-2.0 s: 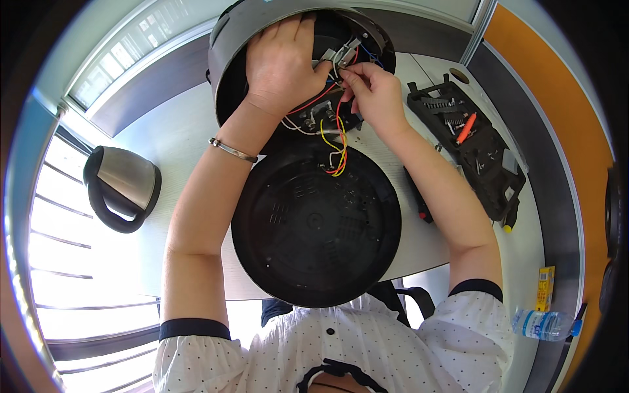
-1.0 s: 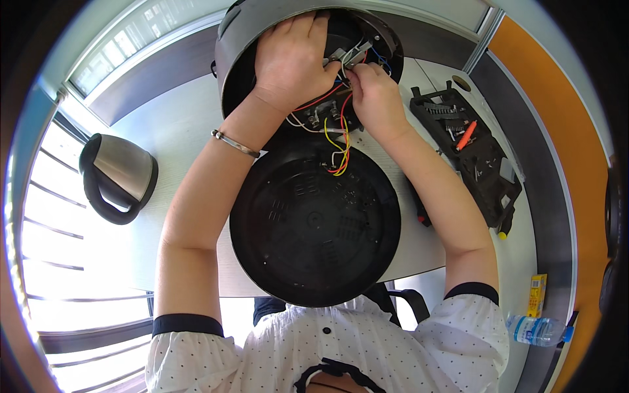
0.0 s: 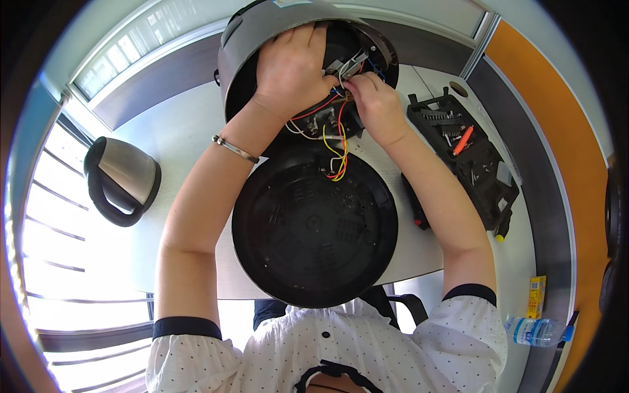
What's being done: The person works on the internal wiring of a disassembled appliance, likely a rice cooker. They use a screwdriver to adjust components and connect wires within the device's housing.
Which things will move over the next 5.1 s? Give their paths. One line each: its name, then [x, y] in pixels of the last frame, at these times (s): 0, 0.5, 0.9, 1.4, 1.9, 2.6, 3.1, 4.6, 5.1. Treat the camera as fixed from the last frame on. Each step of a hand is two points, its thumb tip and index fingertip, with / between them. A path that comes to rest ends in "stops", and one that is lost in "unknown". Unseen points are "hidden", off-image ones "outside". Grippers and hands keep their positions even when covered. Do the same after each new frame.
left hand: [332, 73]/[325, 25] [331, 71]/[332, 26] [330, 71]/[330, 26] [327, 73]/[323, 28] [326, 71]/[323, 27] [318, 74]/[316, 26] [316, 75]/[317, 25] [318, 73]/[319, 26] [319, 69]/[314, 27]
right hand: [346, 86]/[353, 85] [348, 83]/[354, 79] [346, 82]/[350, 79] [340, 85]/[347, 84] [341, 86]/[345, 82] [360, 90]/[374, 82] [356, 67]/[365, 30] [364, 47]/[364, 24] [362, 45]/[362, 21]

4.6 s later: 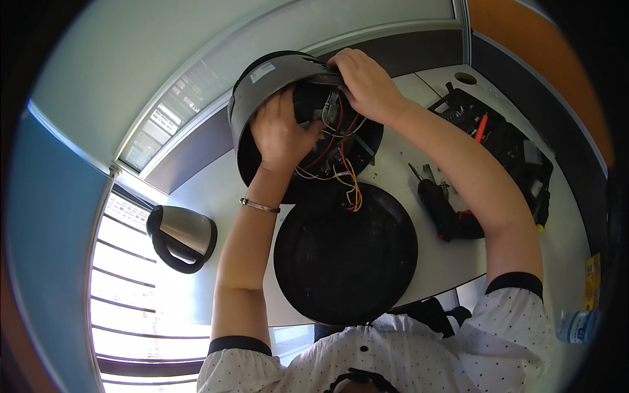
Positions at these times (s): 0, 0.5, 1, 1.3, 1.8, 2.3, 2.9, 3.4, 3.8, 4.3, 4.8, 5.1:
right hand: [345, 82]/[333, 63] [343, 81]/[330, 60] [344, 82]/[329, 58] [341, 110]/[338, 67] [332, 114]/[336, 68] [337, 112]/[351, 76] [332, 121]/[335, 113] [338, 115]/[343, 111] [337, 117]/[337, 109] [322, 116]/[332, 116] [324, 104]/[329, 106] [324, 104]/[328, 107]

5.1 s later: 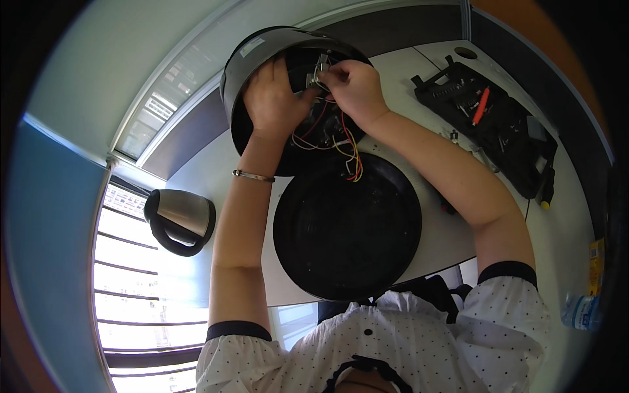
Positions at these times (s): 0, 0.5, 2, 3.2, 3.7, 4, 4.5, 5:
grey rice cooker housing with wiring: [298, 99] [298, 100] [295, 98] [293, 98] [289, 100] [291, 103] [281, 107] [287, 106]
round black base cover: [347, 225] [347, 225] [347, 225] [347, 225] [347, 225] [344, 227] [320, 242] [320, 242]
left hand: [311, 89]/[284, 53] [310, 85]/[281, 56] [314, 86]/[284, 55] [309, 87]/[279, 58] [305, 90]/[271, 62] [302, 92]/[269, 66] [291, 98]/[254, 74] [293, 99]/[254, 74]
right hand: [320, 75]/[325, 77] [329, 84]/[326, 80] [332, 85]/[334, 76] [413, 113]/[407, 114] [403, 117]/[411, 116] [380, 162]/[386, 153] [371, 161]/[375, 141] [357, 69]/[336, 42]

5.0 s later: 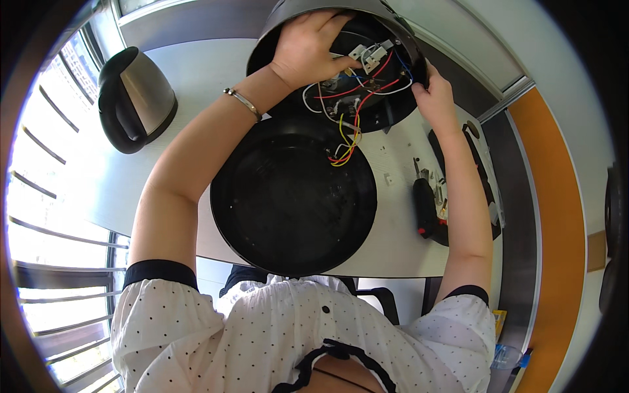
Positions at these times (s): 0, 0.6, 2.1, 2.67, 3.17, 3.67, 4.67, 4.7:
grey rice cooker housing with wiring: [336, 61] [343, 65] [335, 75] stops
left hand: [355, 62]/[351, 17] [338, 86]/[343, 29] [353, 85]/[366, 26] [364, 90]/[369, 24] [362, 82]/[370, 27] [365, 79]/[360, 25] stops
right hand: [413, 84]/[415, 52] [405, 130]/[425, 92] [411, 76]/[430, 53] [413, 67]/[425, 43] [415, 66]/[421, 39] [398, 80]/[415, 33] [395, 67]/[418, 33] [396, 67]/[419, 34]

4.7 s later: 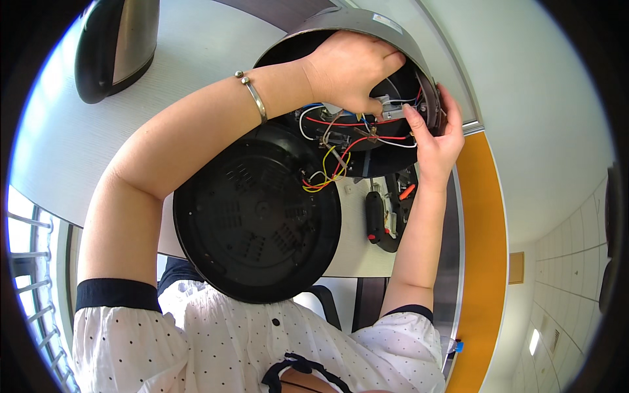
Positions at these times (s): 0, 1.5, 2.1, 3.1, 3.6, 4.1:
grey rice cooker housing with wiring: [349, 91] [351, 90] [349, 88] [348, 87] [349, 80] [354, 78]
left hand: [377, 104]/[393, 61] [369, 95]/[396, 60] [367, 94]/[397, 55] [360, 95]/[401, 56] [356, 94]/[396, 59] [351, 94]/[388, 52]
right hand: [409, 107]/[436, 87] [410, 106]/[435, 87] [390, 116]/[439, 79] [379, 112]/[450, 82] [375, 110]/[450, 73] [371, 106]/[439, 65]

